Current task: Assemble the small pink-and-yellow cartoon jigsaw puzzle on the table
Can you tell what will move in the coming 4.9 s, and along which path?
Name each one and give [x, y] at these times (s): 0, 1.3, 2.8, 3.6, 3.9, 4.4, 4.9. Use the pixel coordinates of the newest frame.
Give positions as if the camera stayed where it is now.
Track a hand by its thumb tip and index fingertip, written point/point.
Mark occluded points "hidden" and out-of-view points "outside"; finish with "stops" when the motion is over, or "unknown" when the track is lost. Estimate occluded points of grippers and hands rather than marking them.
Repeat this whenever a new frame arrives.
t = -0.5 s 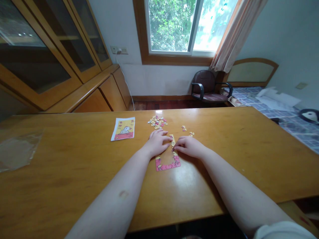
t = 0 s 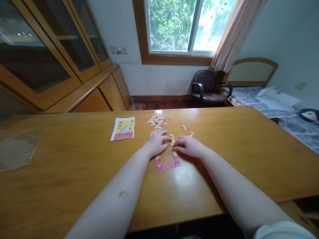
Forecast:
left hand: [169, 144]/[171, 141] [169, 144]/[171, 141] [167, 141]/[168, 136] [162, 137]/[164, 135] [167, 141]/[168, 136] stops
right hand: [174, 149]/[173, 149] [175, 154]/[174, 150] [175, 150]/[174, 143] [199, 134]/[196, 135] [197, 136]/[196, 137] [196, 136]/[193, 135] [189, 136]/[187, 138]

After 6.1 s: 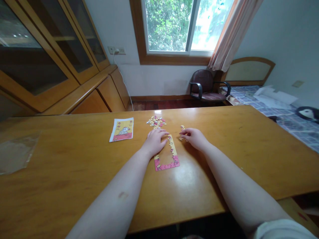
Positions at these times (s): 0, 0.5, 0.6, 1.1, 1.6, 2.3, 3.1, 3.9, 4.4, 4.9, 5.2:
yellow jigsaw edge piece: [179, 136] [173, 138] [172, 139] [165, 136] stops
yellow jigsaw edge piece: [181, 139] [181, 139] [181, 139] [181, 139] [181, 139] [181, 139] [181, 139] [179, 140] [178, 140] [179, 140] [174, 138]
left hand: [167, 139]/[169, 135] [173, 143]/[174, 140] [171, 140]/[171, 138] [165, 137]/[164, 136] [166, 138]/[164, 136] [166, 139]/[166, 137] [158, 138]/[159, 137] [160, 136]/[162, 135] [161, 136]/[163, 136] [160, 131]/[161, 131] [170, 141]/[171, 137]
right hand: [181, 137]/[180, 135] [172, 142]/[175, 137] [172, 139]/[175, 136] [171, 143]/[172, 139] [171, 144]/[171, 139] [170, 146]/[170, 136] [184, 136]/[183, 136] [181, 141]/[180, 141] [180, 142]/[180, 142] [180, 144]/[181, 143] [176, 140]/[176, 139]

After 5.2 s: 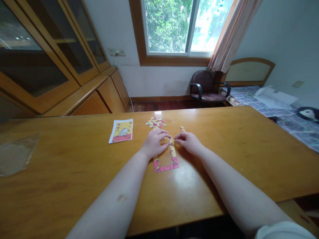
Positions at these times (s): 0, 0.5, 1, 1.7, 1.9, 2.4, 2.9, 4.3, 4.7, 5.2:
yellow jigsaw edge piece: [174, 139] [171, 140] [161, 138] stops
left hand: [170, 142]/[171, 138] [170, 144]/[171, 141] [161, 139]/[161, 137] [159, 139]/[159, 138] [158, 139]/[159, 138] [160, 138]/[160, 138] [159, 138]/[162, 138] [156, 138]/[160, 139] [155, 138]/[160, 137] [153, 136]/[158, 133]
right hand: [175, 141]/[175, 140] [171, 141]/[175, 138] [174, 139]/[174, 136] [170, 147]/[169, 138] [169, 150]/[168, 139] [168, 151]/[167, 139] unknown

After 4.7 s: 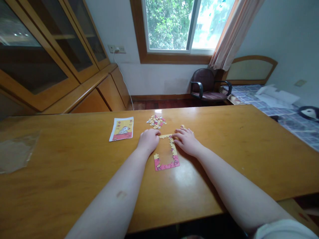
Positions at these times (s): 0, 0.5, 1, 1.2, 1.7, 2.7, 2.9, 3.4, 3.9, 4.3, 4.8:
yellow jigsaw piece with pink marks: hidden [183, 127] [180, 133] stops
left hand: [156, 136]/[160, 135] [154, 134]/[159, 132] stops
right hand: [174, 140]/[172, 136] [186, 131]/[187, 126] [177, 142]/[178, 135] [182, 135]/[182, 133] [197, 134]/[193, 133] [191, 144]/[196, 145] [189, 140]/[195, 142] [190, 138]/[187, 139] [188, 134]/[187, 135] [183, 137]/[183, 138] [185, 139]/[181, 138]

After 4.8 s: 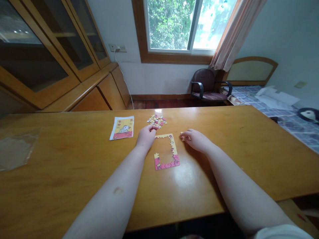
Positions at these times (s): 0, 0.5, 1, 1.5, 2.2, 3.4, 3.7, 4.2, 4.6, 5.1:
yellow patterned jigsaw piece: [182, 137] [182, 140] [182, 142] [181, 142] [173, 140] [156, 140] stops
left hand: [153, 131]/[157, 129] [153, 132]/[157, 130] [153, 131]/[157, 130] [157, 132]/[161, 131] [171, 142]/[173, 140] [154, 140]/[153, 140] stops
right hand: [185, 138]/[181, 138] [184, 141]/[183, 140] [184, 143]/[183, 143] [183, 145]/[183, 145] [173, 140]/[177, 139] [175, 139]/[174, 140] stops

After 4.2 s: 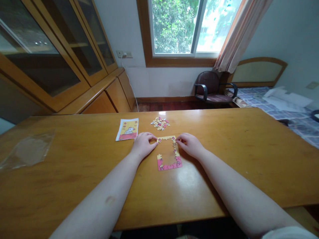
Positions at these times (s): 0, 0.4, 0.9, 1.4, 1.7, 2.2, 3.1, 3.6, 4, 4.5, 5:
yellow jigsaw piece with pink marks: [185, 135] [185, 135] [185, 135] [185, 135] [185, 136] [181, 139] [170, 150] [158, 145] stops
left hand: [157, 142]/[157, 141] [157, 142]/[157, 141] [157, 141]/[157, 142] [155, 141]/[159, 142] [155, 141]/[159, 142] [155, 140]/[157, 139] [168, 150]/[170, 149] [156, 145]/[156, 145] [157, 145]/[157, 145] [157, 146]/[157, 144] [158, 145]/[160, 146]
right hand: [178, 142]/[177, 143] [177, 142]/[177, 143] [178, 142]/[177, 143] [193, 131]/[189, 131] [185, 136]/[185, 136] [183, 139]/[182, 140] [171, 149]/[170, 144] [176, 142]/[175, 140] [177, 142]/[175, 140] [177, 142]/[175, 140] [188, 135]/[186, 133]

